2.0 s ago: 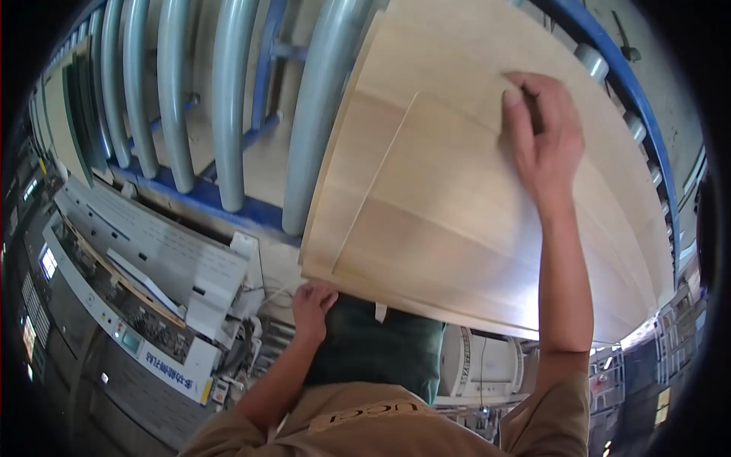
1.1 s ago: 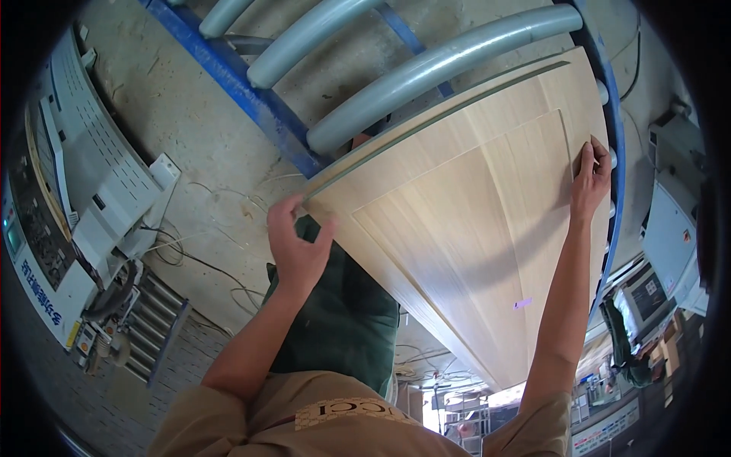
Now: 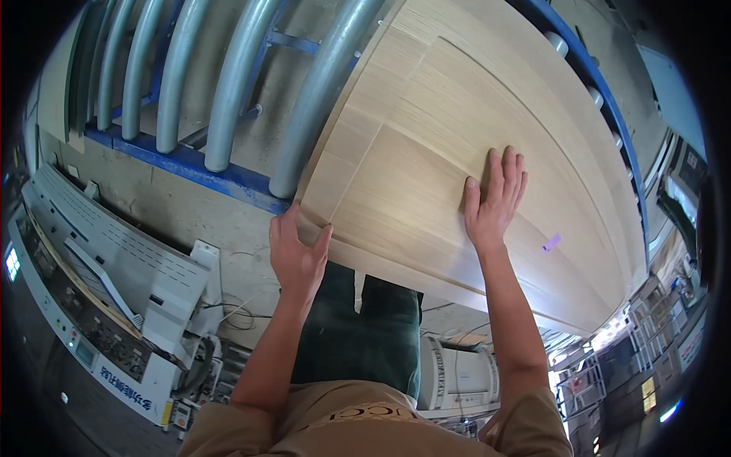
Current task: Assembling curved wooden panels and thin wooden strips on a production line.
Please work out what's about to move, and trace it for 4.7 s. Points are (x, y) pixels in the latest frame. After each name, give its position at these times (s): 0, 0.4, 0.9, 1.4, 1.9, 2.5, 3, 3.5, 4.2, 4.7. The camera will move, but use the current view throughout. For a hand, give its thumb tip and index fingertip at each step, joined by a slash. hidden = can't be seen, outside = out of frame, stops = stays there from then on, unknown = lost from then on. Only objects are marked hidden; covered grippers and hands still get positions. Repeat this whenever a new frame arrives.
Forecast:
arched light wood door panel: (554, 254) (549, 253) (571, 267) (539, 255) (578, 239) (578, 239) (578, 239) (578, 239) (583, 242) (589, 253)
left hand: (328, 230)/(299, 206) (324, 230)/(298, 209) (317, 226)/(288, 203) (297, 206)/(274, 187) (422, 265)/(422, 240) (528, 316)/(543, 316) (527, 311)/(540, 312) (523, 305)/(537, 305) (552, 323)/(564, 317) (560, 325)/(572, 320)

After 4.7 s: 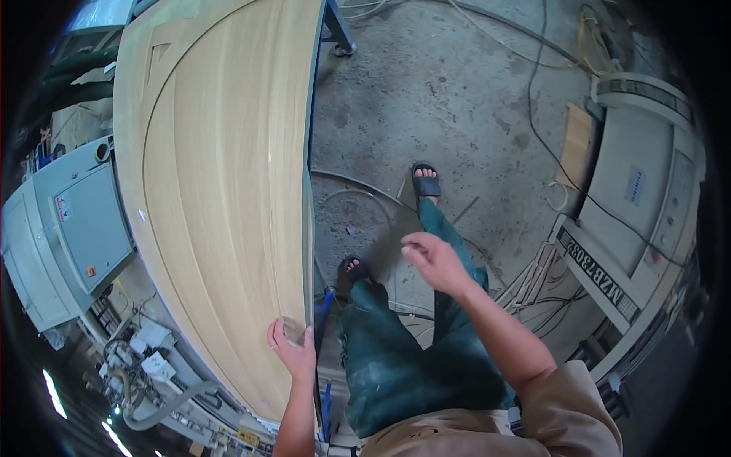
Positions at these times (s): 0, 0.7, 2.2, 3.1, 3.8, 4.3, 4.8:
arched light wood door panel: (234, 263) (232, 298) (236, 288) (246, 276) (191, 219) (225, 215) (202, 178)
left hand: (308, 332)/(280, 321) (306, 333)/(280, 324) (309, 332)/(279, 322) (151, 160)/(129, 163) (156, 125)/(144, 108) (153, 129)/(145, 111) (153, 131)/(145, 113)
right hand: (408, 252)/(408, 243) (310, 124)/(325, 101) (309, 135)/(318, 113) (404, 74)/(412, 73) (455, 29)/(458, 38) outside outside

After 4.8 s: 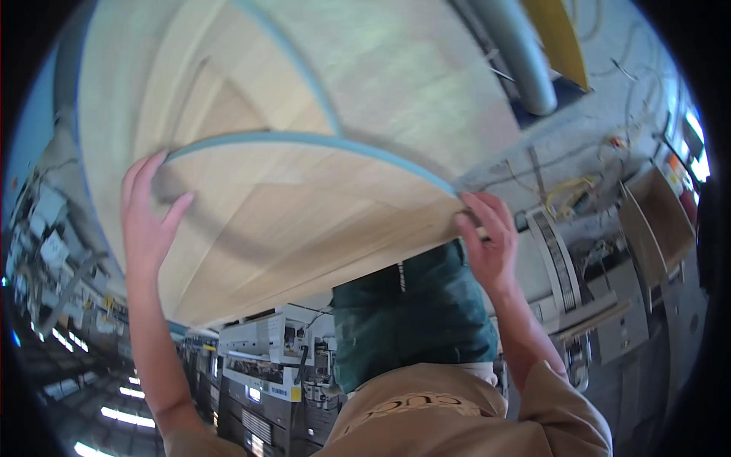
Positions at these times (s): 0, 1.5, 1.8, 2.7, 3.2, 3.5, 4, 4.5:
arched light wood door panel: (234, 246) (178, 296) (182, 291) (200, 292) (215, 235) (201, 245) stops
left hand: (180, 196)/(160, 153) (147, 241)/(126, 227) (148, 253)/(130, 241) (147, 249)/(135, 241) (231, 300)/(210, 299) (328, 309)/(322, 306) (360, 325)/(354, 316) (396, 302)/(399, 297)
right hand: (465, 218)/(470, 195) (484, 199)/(487, 177) (490, 194)/(494, 173) (492, 180)/(496, 157) (489, 172)/(504, 138) (444, 219)/(443, 191) (568, 223)/(565, 207) (566, 248)/(565, 229)

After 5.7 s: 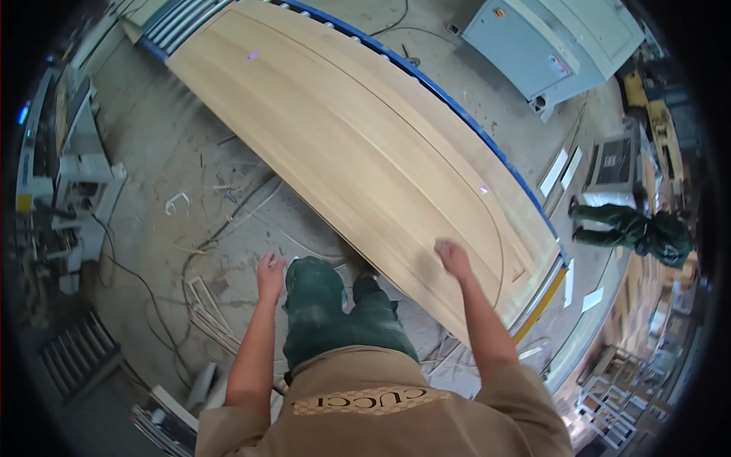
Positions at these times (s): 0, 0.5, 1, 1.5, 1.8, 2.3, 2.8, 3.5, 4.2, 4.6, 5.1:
arched light wood door panel: (365, 160) (336, 144) (330, 150) (328, 149) (321, 146) (330, 151) (331, 146) (357, 145) (355, 133) (364, 136) (346, 147)
left hand: (284, 259)/(274, 251) (306, 92)/(296, 80) (311, 86)/(302, 75) (310, 85)/(301, 74) (308, 90)/(300, 78) (305, 88)/(301, 75) (307, 86)/(302, 73) (285, 156)/(273, 150) (288, 171)/(276, 169) (289, 170)/(277, 167) (295, 171)/(272, 167)
right hand: (437, 246)/(439, 248) (382, 140)/(395, 130) (379, 145)/(392, 138) (379, 146)/(392, 138) (380, 143)/(392, 133) (376, 144)/(391, 134) (379, 140)/(393, 130) (388, 140)/(402, 130) (388, 137)/(407, 130) (392, 136)/(409, 129) (374, 89)/(382, 74)

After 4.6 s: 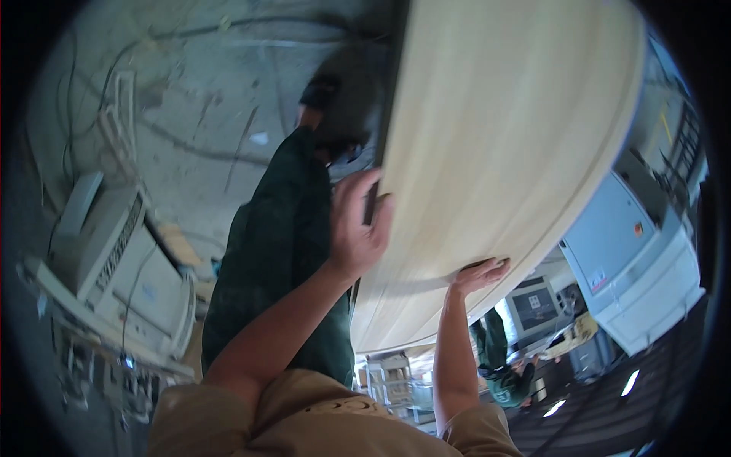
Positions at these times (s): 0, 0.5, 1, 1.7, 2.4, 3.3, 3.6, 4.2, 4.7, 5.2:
arched light wood door panel: (480, 171) (426, 143) (464, 150) (487, 149) (469, 139) (488, 145) (486, 145) (474, 124) (448, 120) (448, 120)
left hand: (389, 200)/(379, 172) (395, 206)/(373, 166) (406, 206)/(375, 166) (406, 206)/(375, 168) (407, 204)/(377, 168) (413, 206)/(377, 166) (411, 206)/(376, 166) (416, 209)/(383, 167) (184, 181)/(139, 147) (175, 110)/(128, 46)
right hand: (499, 260)/(510, 260) (557, 203)/(577, 206) (563, 202)/(576, 201) (565, 203)/(578, 202) (563, 202)/(574, 199) (566, 203)/(574, 200) (565, 203)/(575, 200) (567, 207)/(583, 207) unknown

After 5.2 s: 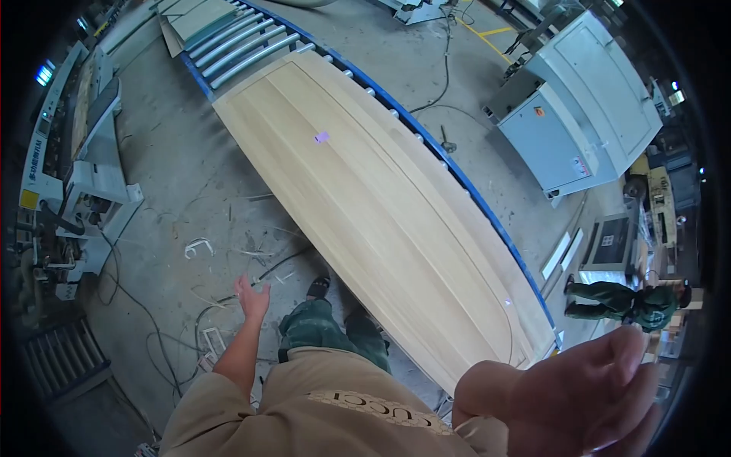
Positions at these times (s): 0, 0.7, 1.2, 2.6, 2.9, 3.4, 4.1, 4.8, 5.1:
left hand: (267, 286)/(243, 272) (267, 259)/(253, 240) (291, 252)/(286, 231) (429, 403)/(427, 397) (477, 433)/(476, 426) (430, 430)/(428, 423) (435, 439)/(431, 433) (432, 391)/(425, 386) (434, 393)/(425, 383)

